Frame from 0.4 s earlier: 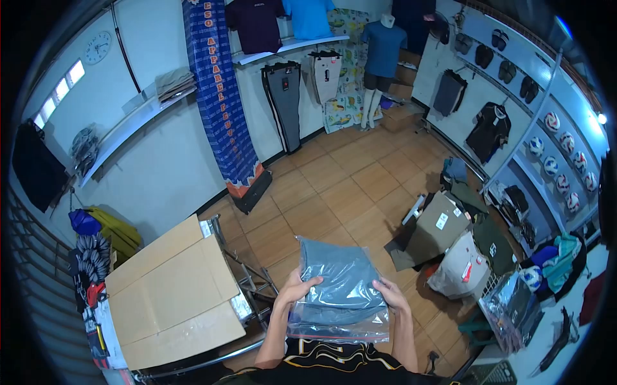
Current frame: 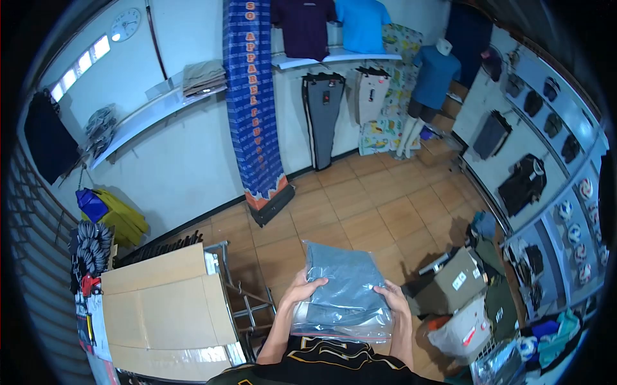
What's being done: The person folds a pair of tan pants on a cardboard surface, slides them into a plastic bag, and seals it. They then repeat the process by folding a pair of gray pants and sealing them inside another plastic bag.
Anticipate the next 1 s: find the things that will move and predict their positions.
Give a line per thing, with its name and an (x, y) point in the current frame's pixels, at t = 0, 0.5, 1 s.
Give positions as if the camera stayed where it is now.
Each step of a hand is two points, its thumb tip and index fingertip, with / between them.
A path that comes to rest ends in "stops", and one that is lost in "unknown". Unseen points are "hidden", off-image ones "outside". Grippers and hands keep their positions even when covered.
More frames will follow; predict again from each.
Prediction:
gray pants in clear plastic bag: (343, 289) (300, 202) (265, 141)
left hand: (327, 280)/(323, 269) (281, 198)/(275, 191) (248, 143)/(243, 143)
right hand: (374, 288)/(374, 281) (327, 191)/(325, 187) (283, 131)/(280, 130)

